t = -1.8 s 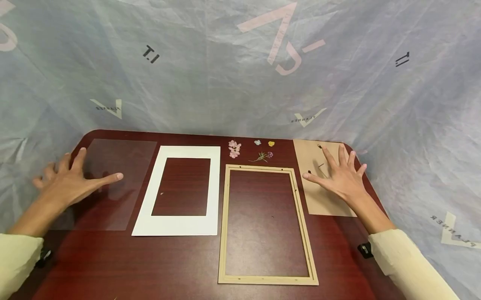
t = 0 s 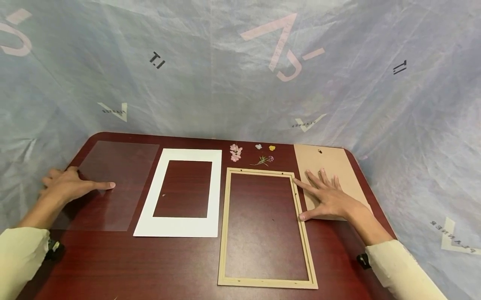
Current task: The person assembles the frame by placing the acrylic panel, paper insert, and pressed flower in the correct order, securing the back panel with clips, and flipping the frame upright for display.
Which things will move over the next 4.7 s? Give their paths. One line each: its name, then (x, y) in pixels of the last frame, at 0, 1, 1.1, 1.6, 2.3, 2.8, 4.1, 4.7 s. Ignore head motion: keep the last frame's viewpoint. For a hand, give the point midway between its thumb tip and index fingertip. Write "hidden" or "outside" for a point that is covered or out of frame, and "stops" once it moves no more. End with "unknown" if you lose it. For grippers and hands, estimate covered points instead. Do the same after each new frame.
clear acrylic sheet: (107, 182) (101, 184) (99, 184) (94, 177) (106, 178) (124, 178) (168, 195) (193, 200)
left hand: (92, 178) (80, 164) (75, 159) (68, 150) (79, 155) (98, 160) (142, 174) (164, 180)

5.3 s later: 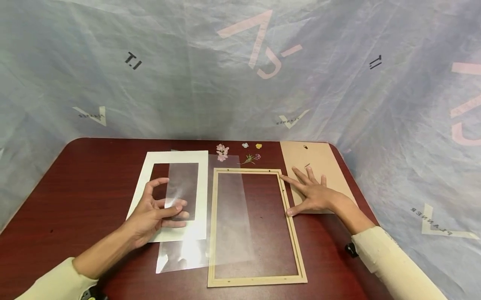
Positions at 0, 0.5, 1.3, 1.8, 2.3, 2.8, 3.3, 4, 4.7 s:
clear acrylic sheet: (207, 210) (223, 214) (248, 218) (253, 218) stops
left hand: (174, 192) (190, 197) (217, 203) (220, 201) (223, 203) (226, 202) (219, 205) (225, 209) (225, 217)

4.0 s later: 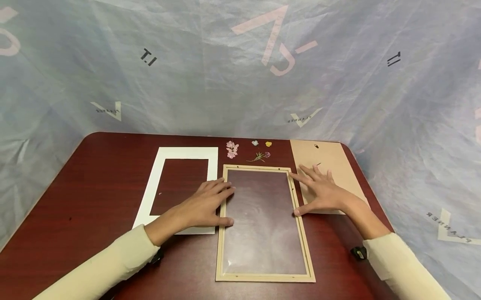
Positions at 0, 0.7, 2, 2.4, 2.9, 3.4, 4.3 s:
white paper mat: (181, 187) (181, 187) (181, 187) (181, 187) (174, 185) (172, 185) (167, 187)
left hand: (235, 206) (234, 214) (149, 175) (148, 176) (146, 179) (145, 177) (140, 168)
right hand: (292, 194) (286, 210) (298, 194) (298, 194) (296, 195) stops

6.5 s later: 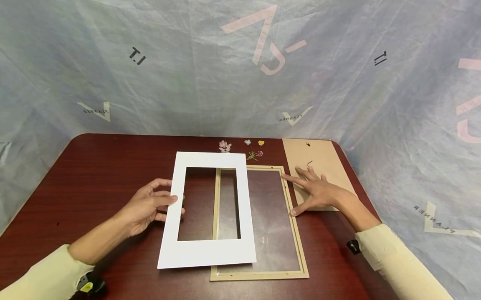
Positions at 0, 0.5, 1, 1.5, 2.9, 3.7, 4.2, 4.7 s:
white paper mat: (210, 204) (221, 208) (232, 211) (240, 213) (255, 216) stops
left hand: (178, 191) (190, 194) (201, 197) (207, 200) (225, 211) (224, 211) (220, 197) (220, 212)

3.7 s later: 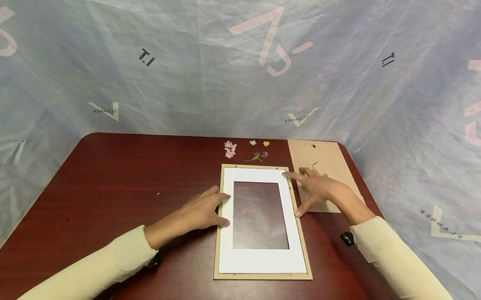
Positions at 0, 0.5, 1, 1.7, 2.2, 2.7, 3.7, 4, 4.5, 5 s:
clear acrylic sheet: (259, 216) (259, 216) (259, 216) (246, 215) (223, 212) (219, 217) stops
white paper mat: (259, 215) (259, 215) (259, 215) (246, 215) (223, 211) (219, 216) stops
wooden picture frame: (259, 217) (259, 217) (259, 217) (246, 216) (223, 212) (219, 217) stops
yellow pressed flower: (266, 143) (266, 143) (266, 143) (266, 143) (266, 143) (266, 143) (266, 143) (265, 144) (266, 145) (264, 154)
left hand: (228, 210) (224, 197) (225, 212) (211, 212) (189, 209) (184, 201) unknown
right hand: (290, 193) (292, 189) (286, 212) (277, 215) (254, 210) (257, 184) (270, 142) (269, 141) (272, 143) (270, 152)

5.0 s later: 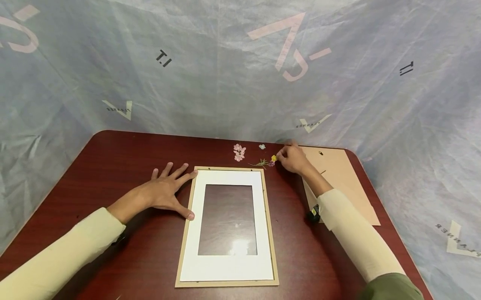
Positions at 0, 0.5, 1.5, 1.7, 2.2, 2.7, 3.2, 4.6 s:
yellow pressed flower: (274, 158) (279, 160) (244, 191) stops
purple flower with green stem: (264, 163) (264, 163) (264, 163) (264, 163) (264, 163) (264, 163) (267, 166) (274, 171)
right hand: (280, 156) (285, 159) (248, 188) (248, 188) (257, 185) (264, 160) (261, 160) (289, 166)

